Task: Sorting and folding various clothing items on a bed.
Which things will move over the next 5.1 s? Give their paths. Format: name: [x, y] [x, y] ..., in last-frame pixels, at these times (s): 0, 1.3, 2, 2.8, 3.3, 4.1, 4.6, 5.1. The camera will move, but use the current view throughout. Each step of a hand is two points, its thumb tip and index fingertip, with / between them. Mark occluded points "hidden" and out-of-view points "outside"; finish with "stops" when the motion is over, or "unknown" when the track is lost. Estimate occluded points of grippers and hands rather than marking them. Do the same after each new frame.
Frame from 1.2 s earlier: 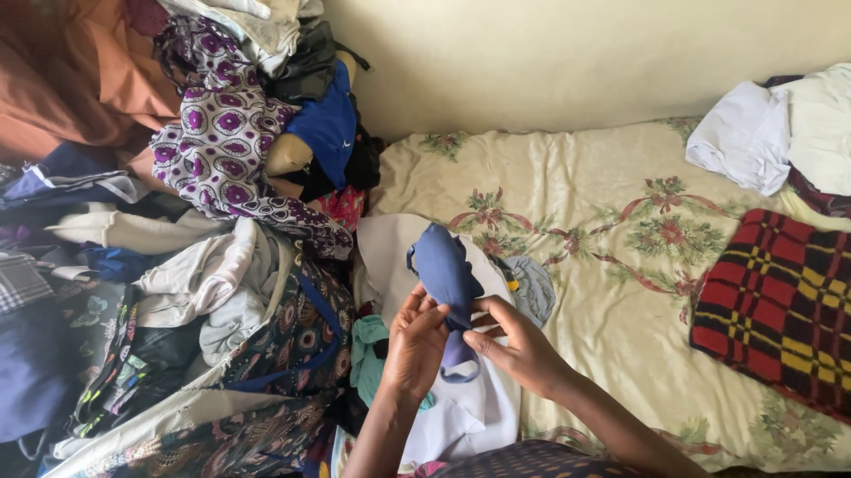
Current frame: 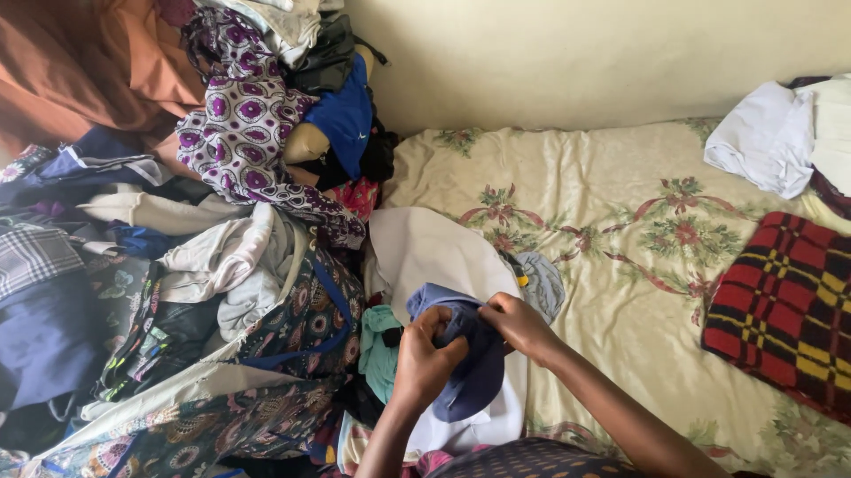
navy blue ribbed bra: [465, 348] [459, 394] [447, 296] [455, 303] [496, 313] [436, 332] [430, 379] [378, 373]
left hand: [461, 341]/[458, 326] [471, 378]/[455, 378] [434, 295]/[441, 301] [441, 314]/[402, 277] [451, 315]/[437, 285] [397, 298]/[391, 278] [384, 330]/[381, 310] [302, 386]/[338, 352]
right hand: [481, 306]/[484, 315] [469, 315]/[460, 327] [503, 283]/[461, 307] [482, 300]/[482, 265] [499, 291]/[501, 280] [521, 341]/[481, 334] [464, 334]/[432, 348] [384, 343]/[374, 354]

